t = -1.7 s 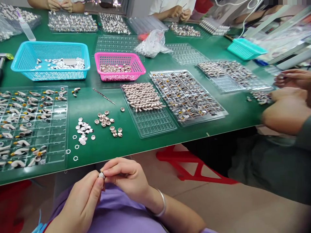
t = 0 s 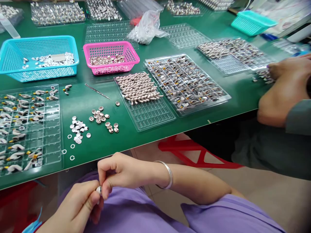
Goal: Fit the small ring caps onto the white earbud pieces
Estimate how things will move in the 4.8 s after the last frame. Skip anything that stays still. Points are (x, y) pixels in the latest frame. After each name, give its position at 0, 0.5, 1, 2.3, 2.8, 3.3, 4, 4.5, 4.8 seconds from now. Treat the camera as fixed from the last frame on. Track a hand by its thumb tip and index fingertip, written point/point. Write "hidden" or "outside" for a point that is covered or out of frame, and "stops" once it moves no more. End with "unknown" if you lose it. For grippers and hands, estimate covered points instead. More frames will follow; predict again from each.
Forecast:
white earbud piece with metal cap: (99, 190) (94, 182) (96, 172) hidden hidden hidden hidden hidden hidden
white earbud piece with yellow tab: (52, 98) (52, 98) (52, 98) (52, 98) (52, 98) (41, 99) (78, 166) (87, 166) (87, 164)
left hand: (101, 192)/(102, 211) (95, 185)/(95, 205) (95, 176)/(94, 190) unknown
right hand: (96, 198)/(107, 189) (92, 193)/(98, 181) (94, 183)/(93, 170) (127, 97)/(124, 101) (74, 96)/(66, 99) (46, 103)/(42, 105) (78, 171)/(81, 163) (84, 171)/(76, 170) (85, 166)/(78, 167)

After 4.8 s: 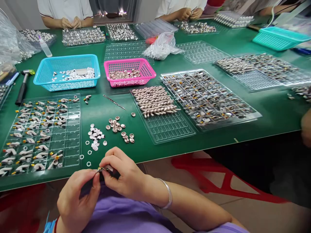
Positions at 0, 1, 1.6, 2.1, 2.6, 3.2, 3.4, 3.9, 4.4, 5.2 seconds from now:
white earbud piece with yellow tab: (106, 170) (103, 172) (105, 174) (109, 174) (112, 174) (110, 180) (110, 181) hidden hidden hidden
left hand: (95, 178)/(95, 174) (93, 180)/(94, 178) (98, 175)/(101, 175) (100, 172)/(102, 178) (102, 174)/(105, 182) (107, 179)/(105, 188) (108, 181)/(105, 188) (108, 185)/(103, 190) (109, 187)/(105, 190) (110, 184)/(107, 186)
right hand: (105, 171)/(100, 171) (98, 180)/(100, 173) (106, 172)/(107, 178) (106, 173)/(110, 176) (112, 173)/(111, 179) (113, 181)/(111, 186) (115, 180)/(114, 187) (113, 183)/(112, 191) (116, 183)/(113, 196) (113, 181)/(112, 187)

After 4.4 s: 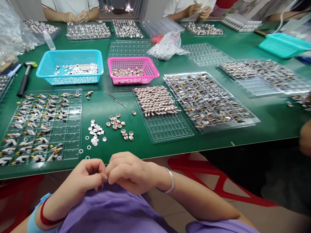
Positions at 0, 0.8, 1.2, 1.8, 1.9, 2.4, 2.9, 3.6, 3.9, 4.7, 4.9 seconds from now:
white earbud piece with yellow tab: hidden hidden hidden (108, 174) (108, 173) hidden hidden (110, 168) (113, 168) (121, 163) (120, 161)
small white ring: hidden hidden hidden hidden hidden hidden hidden (109, 168) (105, 167) (113, 163) (115, 160)
left hand: (106, 180)/(103, 183) (107, 177)/(105, 179) (105, 179)/(102, 180) (107, 177)/(106, 177) (108, 177)/(106, 177) (110, 175)/(108, 176) (110, 174)/(108, 175) (109, 172)/(107, 174) (105, 169)/(102, 171) (115, 167)/(115, 166) (117, 165)/(117, 163)
right hand: (114, 176)/(111, 188) (111, 174)/(110, 180) (113, 173)/(109, 184) (112, 171)/(110, 179) (112, 171)/(110, 179) (114, 170)/(113, 179) (113, 169)/(112, 176) (115, 168)/(115, 176) (119, 168)/(121, 175) (120, 166)/(121, 163) (121, 162)/(122, 163)

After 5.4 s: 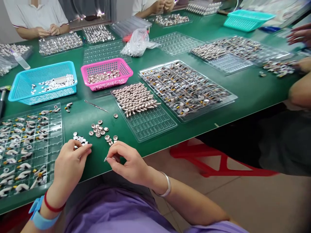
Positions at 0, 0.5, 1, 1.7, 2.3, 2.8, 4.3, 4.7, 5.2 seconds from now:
white earbud piece with yellow tab: (107, 159) (98, 177) (98, 180) (99, 181) (94, 188) (119, 165) (108, 173) (108, 176) (107, 172)
small white ring: (94, 174) (91, 173) (92, 181) (93, 183) (92, 188) (114, 166) (107, 174) (106, 177) (103, 173)
round metallic cap: hidden hidden hidden hidden hidden hidden (100, 164) (101, 172) (101, 175)
left hand: (87, 148)/(90, 147) (94, 176)/(95, 169) (94, 184)/(93, 179) (93, 187)/(91, 181) (93, 189)/(79, 181) (107, 163)/(107, 160) (100, 169)/(102, 162) (102, 174)/(105, 167) (103, 177)/(104, 172)
right hand: (108, 159)/(110, 163) (100, 182)/(101, 184) (95, 182)/(99, 184) (95, 184)/(99, 185) (95, 191)/(97, 188) (119, 167)/(119, 169) (110, 176)/(110, 177) (110, 178)/(108, 179) (107, 173)/(110, 176)

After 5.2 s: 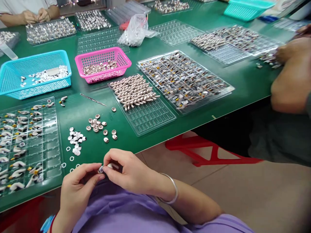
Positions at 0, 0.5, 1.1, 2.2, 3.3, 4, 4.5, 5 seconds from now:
white earbud piece with yellow tab: (105, 168) (107, 168) (106, 173) (98, 177) (110, 188) (104, 188) (104, 185) (104, 181)
round metallic cap: (99, 171) (100, 172) (99, 181) (93, 177) (109, 188) (104, 189) (103, 185) (103, 181)
left hand: (102, 173)/(102, 168) (100, 173)/(103, 170) (97, 181)/(103, 180) (94, 179)/(96, 173) (108, 186)/(112, 182) (102, 189)/(105, 187) (94, 187)/(99, 188) (93, 186)/(101, 185)
right hand: (105, 169)/(108, 172) (105, 171)/(108, 173) (99, 184)/(102, 177) (95, 177)/(95, 178) (112, 192)/(104, 187) (106, 196)/(103, 184) (105, 189)/(105, 182) (105, 186)/(101, 176)

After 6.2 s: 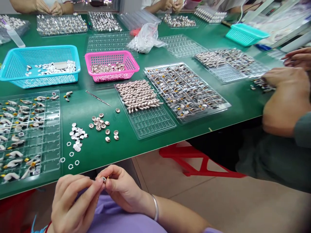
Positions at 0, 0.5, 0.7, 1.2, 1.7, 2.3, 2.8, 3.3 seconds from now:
white earbud piece with yellow tab: (104, 180) (103, 181) (102, 181) (102, 182) (103, 180) (107, 182) (110, 185) (105, 189)
round metallic cap: (103, 180) (103, 181) (102, 181) (102, 182) (101, 182) (99, 185) (101, 190) (103, 190)
left hand: (92, 185)/(100, 184) (92, 186)/(100, 184) (92, 186)/(99, 184) (90, 188)/(100, 187) (92, 184)/(99, 176) (94, 186)/(100, 183) (95, 186)/(103, 185) (104, 188)/(104, 185)
right hand: (106, 185)/(104, 177) (105, 186)/(104, 177) (105, 183)/(104, 177) (104, 187)/(105, 180) (101, 190)/(106, 175) (100, 188)/(98, 186) (101, 193)/(103, 192) (105, 192)/(102, 187)

